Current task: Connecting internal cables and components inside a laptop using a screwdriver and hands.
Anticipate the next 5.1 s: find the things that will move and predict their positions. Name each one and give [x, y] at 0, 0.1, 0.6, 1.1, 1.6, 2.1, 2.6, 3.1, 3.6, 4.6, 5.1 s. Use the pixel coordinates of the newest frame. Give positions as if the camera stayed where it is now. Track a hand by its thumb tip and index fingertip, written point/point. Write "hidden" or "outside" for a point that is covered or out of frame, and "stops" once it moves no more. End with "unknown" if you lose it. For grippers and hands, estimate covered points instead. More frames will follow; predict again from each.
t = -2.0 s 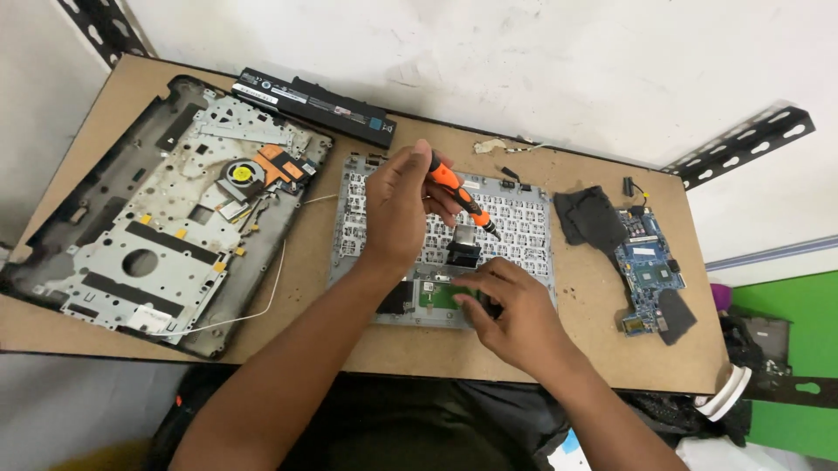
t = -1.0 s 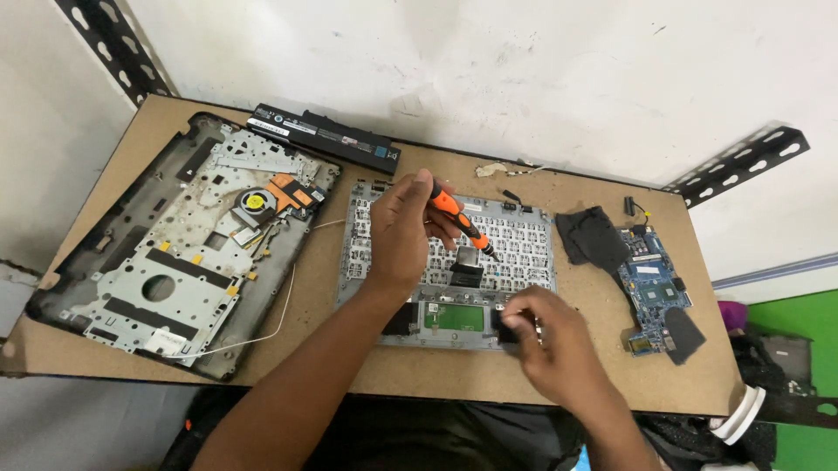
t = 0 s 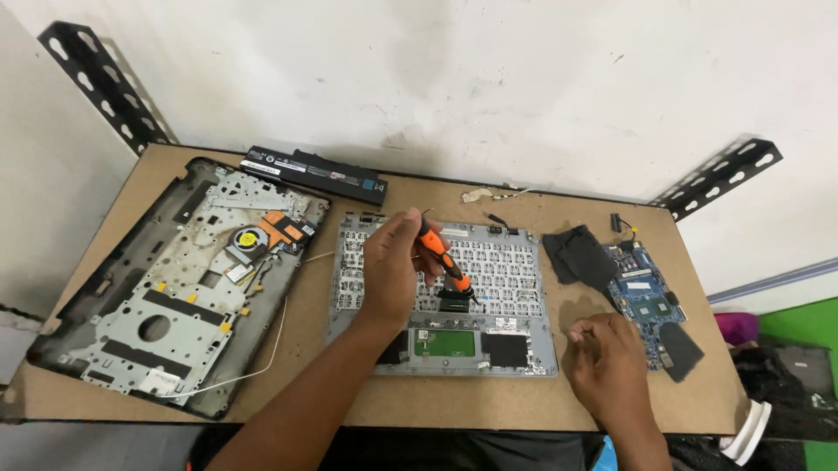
orange and black screwdriver: [443, 255] [441, 254] [438, 254] [439, 254] [443, 258] [439, 256] [434, 254] [433, 256] [435, 256] [421, 250] [421, 253]
left hand: [415, 216]/[442, 233] [414, 214]/[441, 233] [411, 212]/[440, 231] [413, 212]/[441, 232] [418, 217]/[445, 237] [412, 215]/[440, 235] [404, 212]/[432, 231] [408, 216]/[434, 233] [411, 220]/[436, 231] [394, 213]/[421, 226] [395, 218]/[422, 228]
right hand: [577, 336]/[573, 337] [579, 338]/[573, 338] [574, 330]/[568, 327] [580, 326]/[574, 324] [474, 397]/[477, 368] [472, 382]/[468, 377] [467, 370]/[464, 350] [459, 374]/[454, 344] [446, 372]/[453, 356] [448, 366]/[446, 356] [448, 358]/[450, 351]

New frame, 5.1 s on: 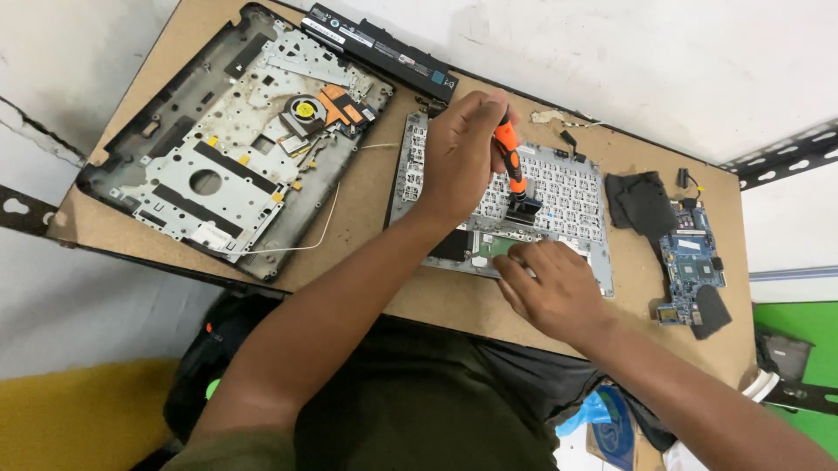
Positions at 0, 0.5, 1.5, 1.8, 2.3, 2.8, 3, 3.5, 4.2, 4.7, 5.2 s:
orange and black screwdriver: [509, 150] [511, 155] [525, 177] [555, 185] [578, 192] [572, 195] [571, 195] [569, 197] [569, 199] [568, 200] [561, 200]
left hand: [493, 104]/[517, 123] [499, 107]/[521, 127] [531, 126]/[544, 143] [587, 179]/[578, 177] [546, 210]/[539, 223] [517, 216]/[522, 214] [515, 214]/[519, 215] [510, 215]/[514, 215] [511, 217]/[514, 215] [509, 217]/[515, 214] [513, 205]/[519, 215]
right hand: [498, 270]/[500, 264] [505, 270]/[506, 257] [534, 235]/[541, 212] [528, 218]/[541, 200] [562, 203]/[569, 189] [557, 207]/[565, 194] [557, 207]/[567, 194] [555, 209]/[563, 195] [554, 209]/[558, 197] [551, 210]/[557, 197] [543, 208]/[549, 198]

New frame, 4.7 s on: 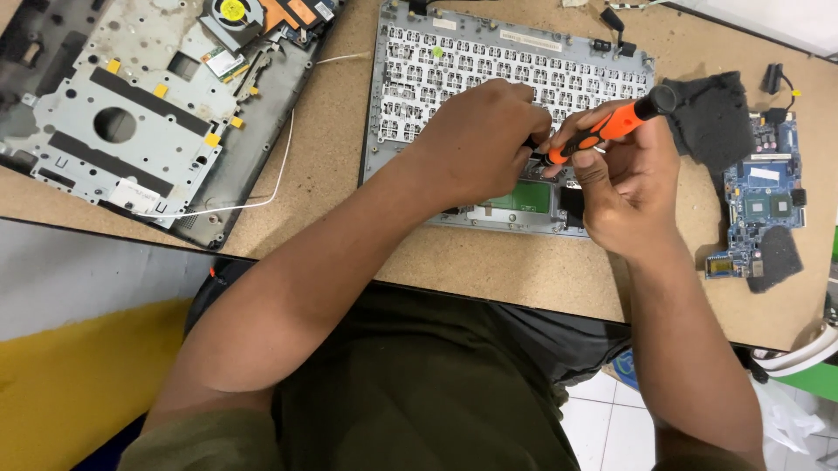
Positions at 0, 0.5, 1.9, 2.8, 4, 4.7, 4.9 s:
left hand: [523, 151]/[531, 146] [527, 136]/[535, 149] [636, 97]/[612, 107] [637, 80]/[637, 85] [641, 65]/[661, 62] [646, 95]/[679, 85] [642, 97]/[685, 77]
right hand: [578, 145]/[588, 125] [566, 142]/[577, 128] [585, 183]/[588, 182] [585, 152]/[621, 148] [596, 141]/[601, 132] [615, 166]/[615, 167] [598, 154]/[589, 115]

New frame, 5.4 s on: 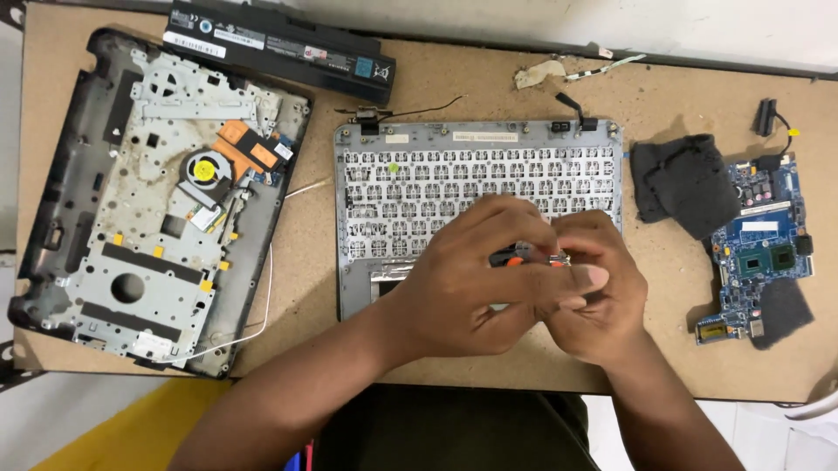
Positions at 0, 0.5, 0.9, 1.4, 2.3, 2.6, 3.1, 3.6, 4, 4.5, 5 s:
left hand: [566, 282]/[596, 282] [556, 274]/[595, 281] [557, 277]/[577, 263] [558, 281]/[578, 259] [557, 275]/[582, 261] [562, 278]/[590, 273] [558, 279]/[586, 271] [557, 281]/[589, 265] [543, 266]/[591, 267] [539, 265]/[586, 256] [551, 276]/[578, 250]
right hand: [558, 283]/[551, 247] [553, 283]/[554, 261] [535, 277]/[546, 243] [536, 283]/[537, 244] [535, 291]/[559, 236] [566, 283]/[538, 250] [562, 279]/[535, 236] [549, 283]/[532, 234] [552, 270]/[529, 253] [554, 268]/[534, 244] [550, 260]/[536, 240]

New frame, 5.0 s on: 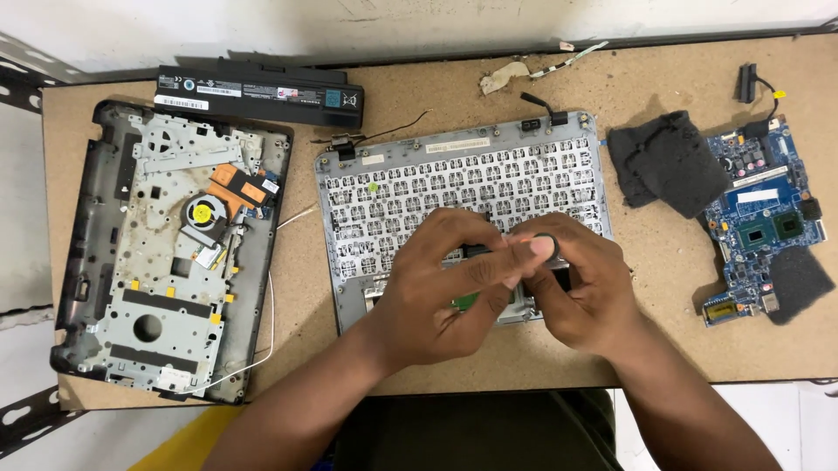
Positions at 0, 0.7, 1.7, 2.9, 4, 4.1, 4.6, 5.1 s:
orange and black screwdriver: [529, 250] [552, 247] [785, 197] [575, 262] [504, 270] [505, 270] [504, 271] [469, 279]
left hand: [520, 275]/[530, 248] [498, 250]/[516, 239] [540, 284]/[527, 279] [451, 207]/[455, 183] [439, 217]/[447, 214] [439, 217]/[447, 214] [443, 224]/[450, 220] [461, 295]/[474, 268]
right hand: [522, 259]/[506, 241] [536, 265]/[539, 237] [762, 210]/[800, 189] [561, 278]/[568, 252] [482, 278]/[495, 261] [484, 279]/[497, 261] [485, 279]/[498, 259] [482, 280]/[478, 275]

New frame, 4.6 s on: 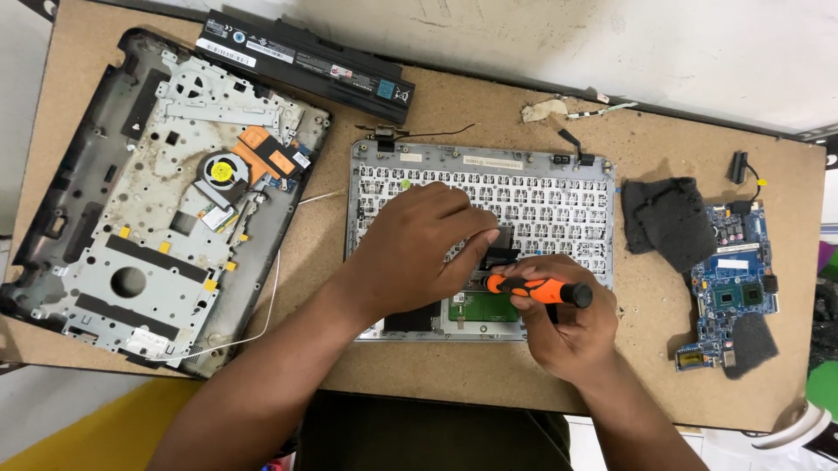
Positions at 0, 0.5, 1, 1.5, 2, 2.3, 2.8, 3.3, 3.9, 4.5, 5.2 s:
orange and black screwdriver: [533, 288] [517, 289] [511, 293] hidden hidden hidden hidden hidden hidden hidden hidden
left hand: [493, 233]/[495, 230] [526, 301]/[548, 278] [538, 290]/[551, 277] [537, 290]/[561, 289] [539, 292]/[556, 284] [537, 291]/[554, 283] [541, 289]/[556, 280] [540, 285]/[558, 278] [546, 294]/[564, 283] [548, 299]/[561, 290] [546, 283]/[565, 268]
right hand: [514, 293]/[529, 276] [516, 293]/[509, 288] [506, 288]/[490, 290] [515, 292]/[514, 292] [506, 290]/[515, 272] [511, 279]/[492, 269] [515, 276]/[494, 275] [514, 280]/[500, 271] [514, 296]/[508, 248] [521, 283]/[512, 259] [505, 287]/[518, 266]

